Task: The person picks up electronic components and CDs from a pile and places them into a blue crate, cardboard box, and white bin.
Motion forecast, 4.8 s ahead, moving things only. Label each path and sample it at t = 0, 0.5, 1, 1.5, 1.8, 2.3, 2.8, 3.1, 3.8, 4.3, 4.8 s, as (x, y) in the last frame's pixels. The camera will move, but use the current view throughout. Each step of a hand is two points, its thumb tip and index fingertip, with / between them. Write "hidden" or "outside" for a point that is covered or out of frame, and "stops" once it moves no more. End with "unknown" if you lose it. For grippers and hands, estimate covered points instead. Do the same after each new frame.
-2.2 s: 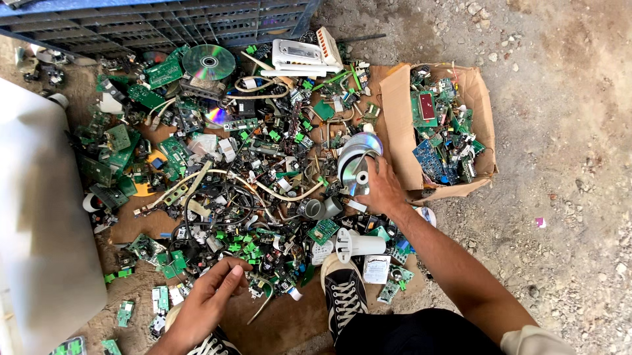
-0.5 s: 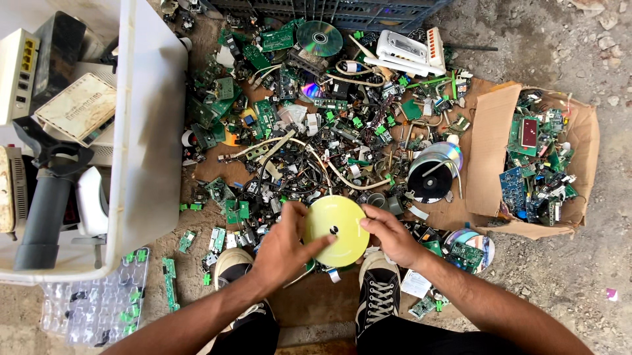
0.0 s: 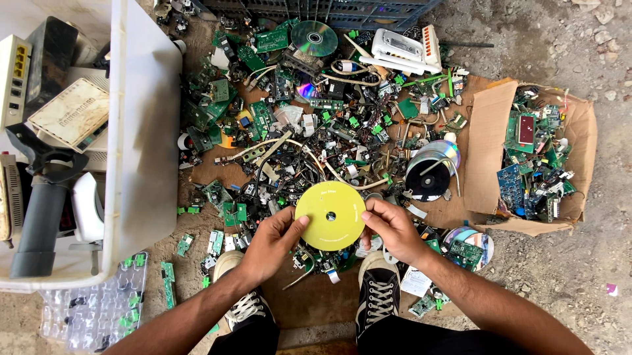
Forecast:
yellow CD: (330, 216) (397, 13) outside hidden hidden hidden hidden hidden hidden hidden hidden
long dark green circuit board: hidden hidden hidden hidden hidden hidden hidden (213, 121) (300, 217) (320, 225) (495, 141)
left hand: (306, 219)/(305, 236) (294, 215)/(307, 224) (288, 209)/(299, 216) (287, 226)/(293, 232) (289, 252)/(289, 256) (279, 255)/(283, 254) (261, 252)/(266, 252) (265, 249)/(270, 251) (269, 219)/(273, 233) (289, 230)/(290, 241) (291, 228)/(299, 224)
right hand: (364, 215)/(358, 220) (426, 38)/(416, 32) outside (367, 176)/(358, 163) (341, 211)/(332, 207) (211, 150)/(209, 140) (216, 122)/(203, 113) (223, 122)/(231, 125) (332, 215)/(334, 228) (350, 237)/(353, 248) (497, 172)/(488, 173)

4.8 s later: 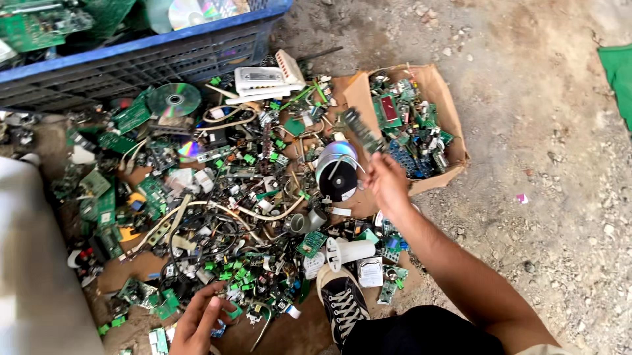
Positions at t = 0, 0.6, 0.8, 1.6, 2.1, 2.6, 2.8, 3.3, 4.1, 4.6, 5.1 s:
green circuit board with blue components: (394, 240) (394, 240) (394, 240) (394, 240) (395, 237) (385, 222) (355, 230) (297, 320) (87, 143) outside outside
left hand: (215, 295)/(226, 285) (221, 293)/(230, 286) (225, 296)/(237, 293) (229, 315)/(238, 308) (234, 313)/(242, 307) (238, 314)/(246, 305) (247, 313)/(255, 305) (281, 335)/(283, 345) (82, 168)/(103, 190) outside (173, 312)/(186, 309)
right hand: (375, 156)/(370, 160) (397, 143)/(393, 141) (348, 195)/(340, 193) (378, 208)/(375, 205) (398, 250)/(391, 219) (385, 230)/(383, 204) (354, 234)/(348, 208) (301, 313)/(297, 278) unknown

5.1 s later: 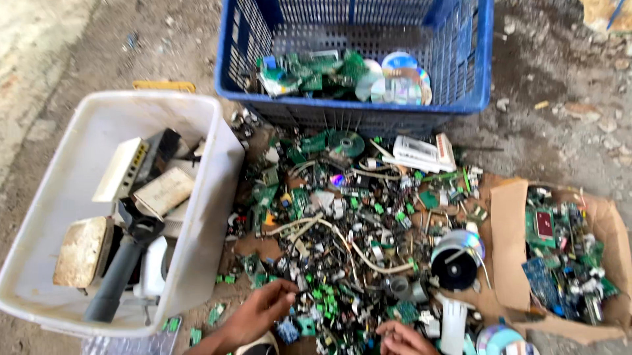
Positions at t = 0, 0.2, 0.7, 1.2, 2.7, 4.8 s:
laptop hard drive: outside outside outside outside outside (259, 66)
left hand: (292, 294)/(297, 298) (296, 345)/(302, 345) outside outside outside/(342, 334) (286, 216)/(294, 227)
right hand: (387, 336)/(376, 333) (383, 349)/(373, 342) outside (377, 338)/(385, 339) (365, 350)/outside (369, 324)/(358, 325)

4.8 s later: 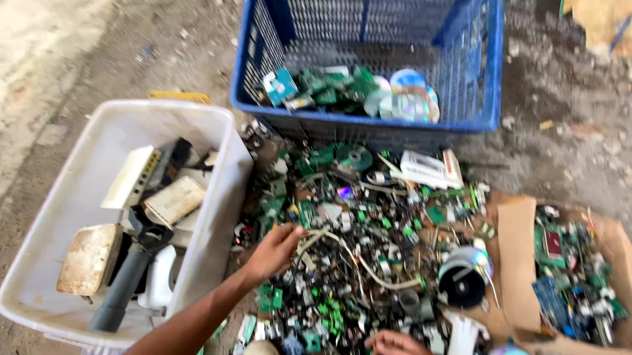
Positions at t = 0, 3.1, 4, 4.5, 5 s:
left hand: (300, 230)/(307, 241) outside outside outside outside
right hand: (378, 342)/(366, 343) (517, 288)/(513, 283) (419, 340)/(413, 325) (410, 343)/(412, 335) (405, 344)/(407, 321)

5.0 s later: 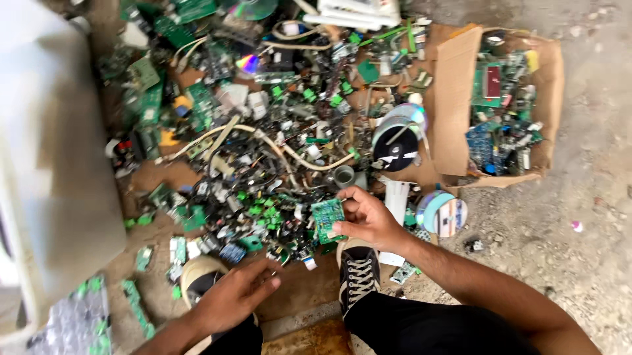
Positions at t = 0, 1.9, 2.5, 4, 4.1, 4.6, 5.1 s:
small green board with white connectors: (178, 249) (178, 249) (178, 249) hidden hidden (176, 232) (244, 260)
left hand: (277, 281)/(283, 274) (272, 254)/(276, 254) (267, 275)/(269, 271) (192, 253)/(170, 246) (185, 254)/(166, 248) (172, 247)/(179, 241) (232, 264)/(239, 274)
right hand: (335, 226)/(335, 202) (498, 130)/(509, 118) (393, 157)/(391, 150) (307, 199)/(301, 196) (308, 199)/(301, 196) (304, 206)/(298, 202) (268, 245)/(261, 245)

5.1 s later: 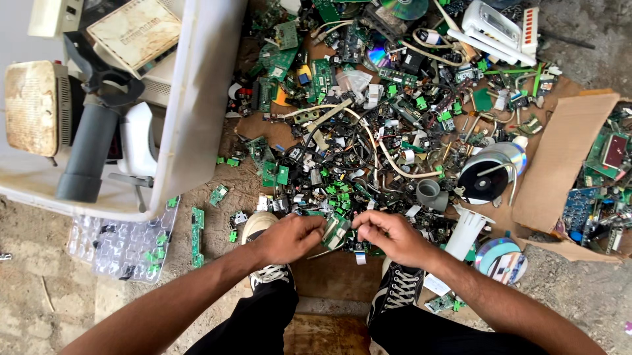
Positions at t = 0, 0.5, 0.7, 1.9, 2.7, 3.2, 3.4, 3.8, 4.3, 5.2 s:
small green board with white connectors: (335, 232) (354, 248) (362, 253) hidden hidden hidden hidden hidden hidden hidden
black CD: (483, 182) (483, 182) (483, 182) (483, 182) (483, 182) (482, 186) (484, 189) (484, 190) (489, 194) (493, 190)
left hand: (320, 232)/(320, 243) (327, 246)/(318, 251) (332, 250)/(323, 256) (320, 234)/(324, 225) (326, 241)/(330, 233) (320, 244)/(323, 235) (322, 245)/(324, 237) (323, 245)/(325, 238) (323, 247)/(325, 239) (315, 246)/(328, 239)
right hand: (362, 227)/(351, 225) (357, 252)/(368, 259) (363, 253)/(369, 261) (618, 205)/(604, 199) (471, 185)/(476, 160) (474, 197)/(482, 164) (477, 200)/(487, 171) (494, 202)/(483, 167) (478, 203)/(491, 177) (514, 191)/(510, 185)

